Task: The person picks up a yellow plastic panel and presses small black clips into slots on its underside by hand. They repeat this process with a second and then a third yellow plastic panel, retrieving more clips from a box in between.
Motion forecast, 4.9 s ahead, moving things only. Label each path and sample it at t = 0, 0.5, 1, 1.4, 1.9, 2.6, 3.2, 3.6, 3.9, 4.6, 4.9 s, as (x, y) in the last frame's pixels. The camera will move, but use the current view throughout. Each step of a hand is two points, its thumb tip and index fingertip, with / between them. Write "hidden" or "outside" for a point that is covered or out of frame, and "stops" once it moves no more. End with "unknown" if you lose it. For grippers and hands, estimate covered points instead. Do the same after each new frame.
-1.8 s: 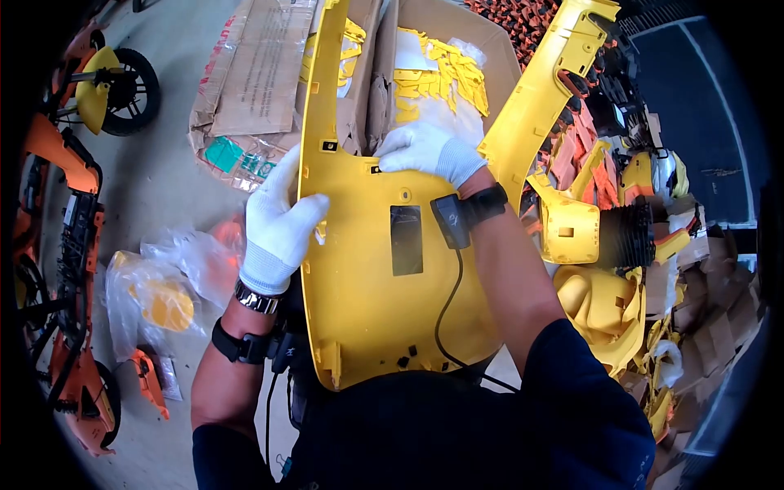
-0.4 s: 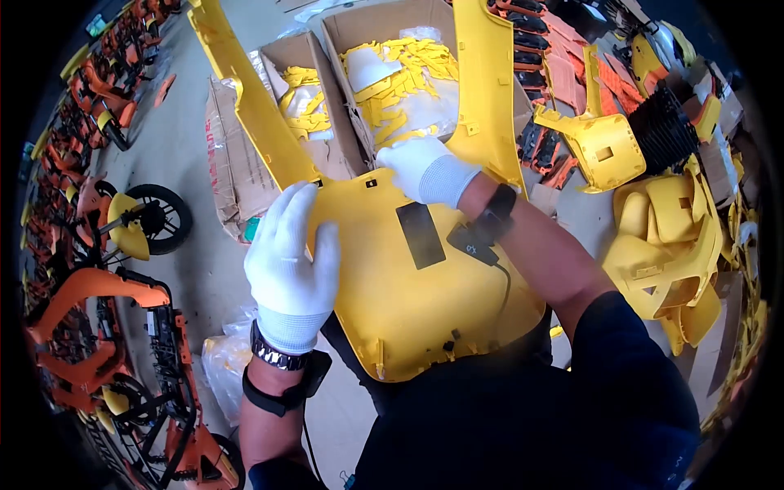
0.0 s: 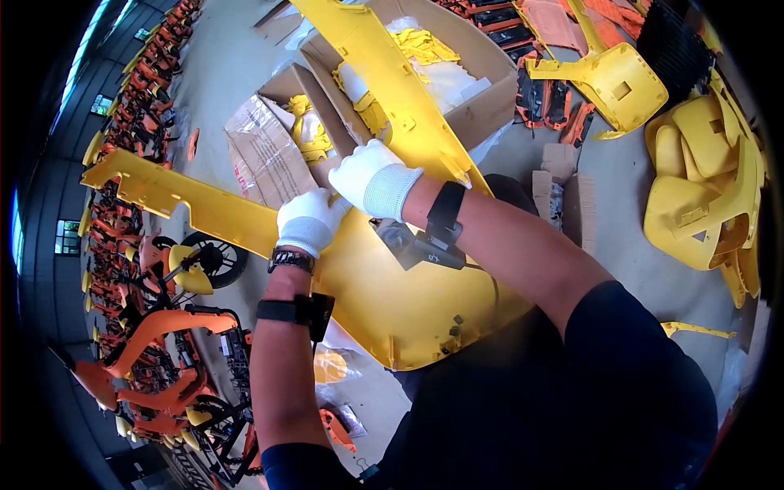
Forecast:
yellow plastic panel: (398, 263) (384, 286) (372, 308) (331, 338) (342, 321) (343, 307) (356, 284) (349, 299) (346, 276) (298, 233) (301, 222)
left hand: (350, 197)/(328, 203) (337, 219)/(328, 222) (300, 247)/(303, 255) (265, 330)/(272, 334) (280, 307)/(281, 306) (274, 275)/(275, 277) (258, 271)/(253, 269) (316, 373)/(325, 375) (312, 336)/(302, 325) (261, 288)/(264, 282) (269, 275)/(267, 267)
right hand: (358, 190)/(353, 182) (350, 209)/(347, 205) (478, 228)/(454, 218) (491, 137)/(490, 137) (558, 217)/(558, 217) (550, 227)/(556, 220) (555, 197)/(553, 201) (526, 134)/(525, 138) (456, 115)/(455, 116) (456, 232)/(459, 231) (452, 234)/(453, 230)

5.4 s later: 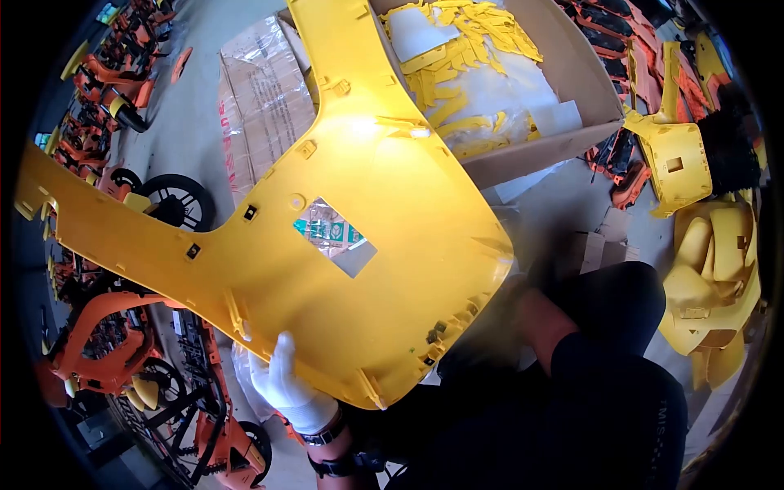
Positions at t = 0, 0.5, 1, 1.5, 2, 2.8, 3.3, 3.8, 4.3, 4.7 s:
yellow plastic panel: (349, 251) (345, 251) (366, 269) (458, 363) (455, 354) (451, 351) stops
left hand: (284, 337)/(268, 310) (279, 334)/(273, 308) (279, 331)/(273, 308) (354, 370)/(356, 346) (364, 379)/(365, 357) (366, 382)/(364, 355) (365, 384)/(362, 352) stops
right hand: (475, 265)/(482, 263) (471, 255)/(477, 252) (548, 184)/(541, 167) (517, 269)/(504, 257) (486, 251)/(469, 238) (473, 223)/(468, 219) (464, 226)/(462, 223) (463, 232)/(461, 227) (464, 234)/(458, 229) (471, 234)/(463, 230)

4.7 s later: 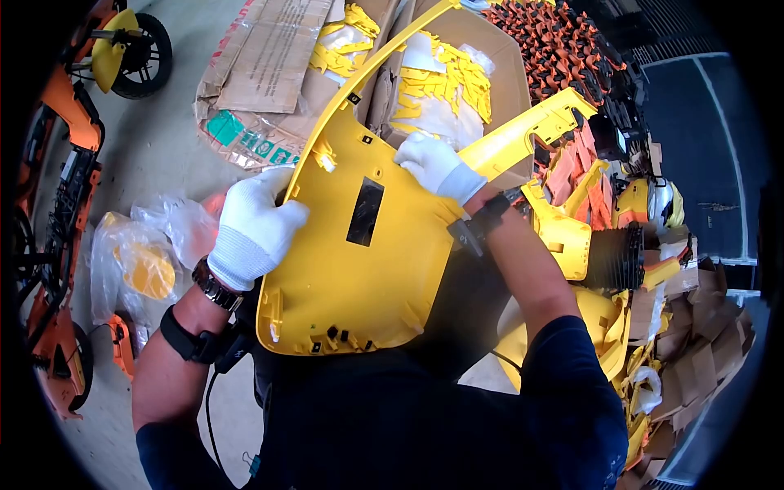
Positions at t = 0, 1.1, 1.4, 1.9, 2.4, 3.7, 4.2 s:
yellow plastic panel: (361, 233) (362, 237) (361, 239) (363, 243) (364, 240) (376, 247) (382, 248)
left hand: (298, 207)/(310, 183) (294, 206)/(308, 179) (289, 212)/(306, 185) (298, 218)/(310, 188) (296, 214)/(307, 188) (418, 176)/(410, 162) (420, 160)/(418, 164)
right hand: (407, 165)/(401, 162) (404, 164)/(402, 162) (410, 170)/(406, 167) (404, 184)/(403, 178) (400, 168)/(403, 161) (431, 170)/(429, 162) (429, 170)/(427, 163)

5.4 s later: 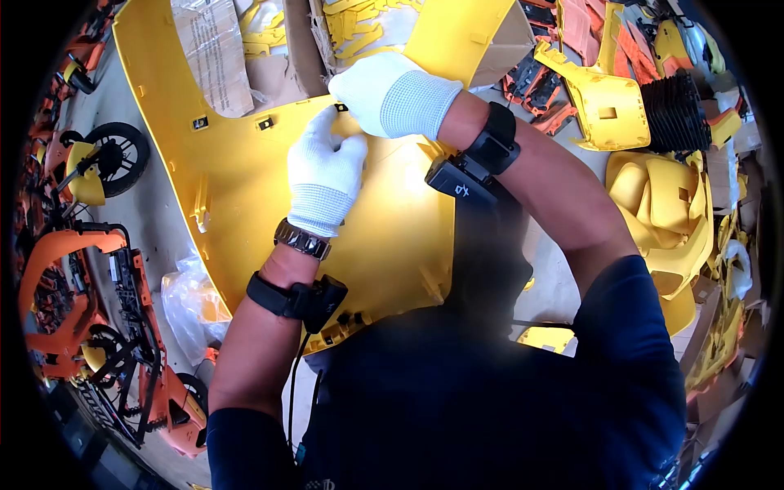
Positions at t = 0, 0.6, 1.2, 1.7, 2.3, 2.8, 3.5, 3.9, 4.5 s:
yellow plastic panel: (349, 220) (348, 218) (343, 220) (336, 216) (316, 223) (250, 200) (261, 176) (323, 203) (208, 153)
small black clip: (342, 108) (342, 108) (343, 108) hidden hidden hidden (242, 64) (202, 79) (157, 103)
left hand: (355, 135)/(335, 115) (354, 137)/(333, 107) (364, 153)/(332, 119) (356, 139)/(334, 113) (205, 240)/(211, 219) (144, 255)/(151, 235) (161, 240)/(166, 215) (221, 203)/(227, 197) (159, 242)/(168, 234)
right hand: (358, 109)/(353, 99) (360, 108)/(358, 101) (357, 108)/(357, 99) (357, 116)/(353, 107) (343, 110)/(340, 103) outside outside unknown

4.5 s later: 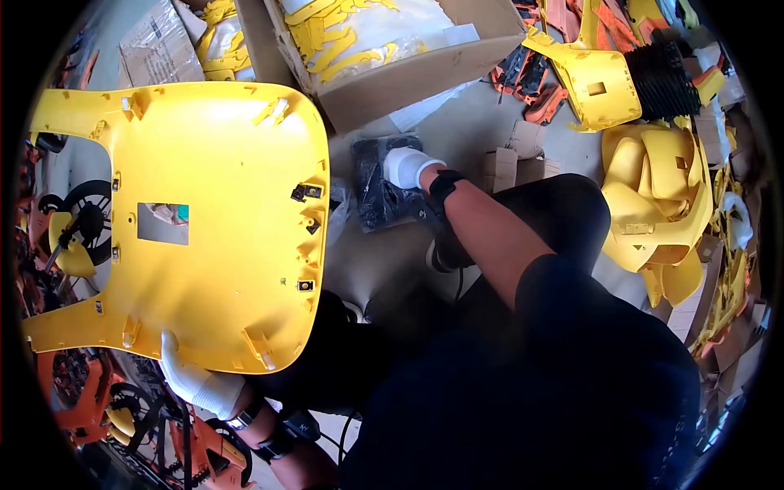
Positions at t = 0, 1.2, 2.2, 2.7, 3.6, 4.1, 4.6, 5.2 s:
yellow plastic panel: (190, 224) (201, 226) (309, 363) (332, 380) (330, 383) (333, 384) (337, 380) (324, 395)
small black clip: (116, 181) (136, 153) (358, 256) (405, 284) (393, 295) (393, 300) (394, 295) (378, 322)
small black clip: hidden hidden (418, 189) (439, 195) (440, 258) (450, 264) (449, 261) hidden
left hand: (166, 339)/(172, 324) (165, 326)/(163, 300) (193, 391)/(177, 338) (224, 406)/(199, 339) (224, 402)/(201, 336) (222, 400)/(204, 340) (224, 395)/(205, 336) (223, 404)/(201, 340)
right hand: (392, 171)/(393, 171) (391, 170)/(386, 172) (432, 181)/(421, 173) (450, 192)/(440, 185) (452, 257)/(445, 244) (466, 258)/(458, 253) (462, 257)/(456, 255) (458, 267)/(456, 260)

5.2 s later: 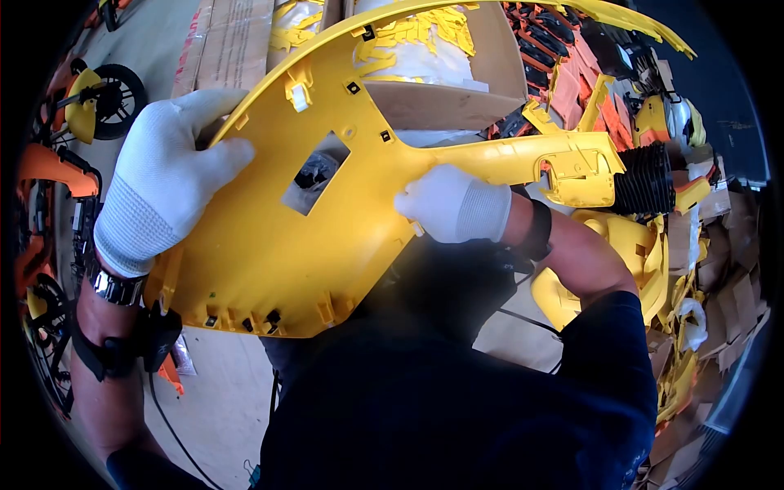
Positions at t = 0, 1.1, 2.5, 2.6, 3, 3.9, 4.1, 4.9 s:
yellow plastic panel: (306, 200) (300, 190) (251, 147) (257, 150) (259, 152) (267, 155) (269, 167) (286, 185)
small black clip: (385, 136) (366, 129) (271, 48) (275, 49) (282, 51) (293, 60) (312, 79) (342, 106)
small black clip: hidden (368, 229) hidden hidden hidden (329, 188) (359, 164) (360, 224)
left hand: (240, 144)/(254, 111) (183, 180)/(216, 110) (154, 226)/(139, 182) (160, 227)/(143, 182) (168, 230)/(149, 180) (169, 223)/(155, 173) (157, 212)/(155, 154) (168, 210)/(175, 150)
right hand: (421, 217)/(421, 211) (381, 226)/(374, 219) (423, 148)/(419, 140) (419, 148)/(413, 143) (368, 216)/(368, 211) (343, 185)/(330, 176) (370, 151)/(357, 147) (376, 220)/(351, 216)

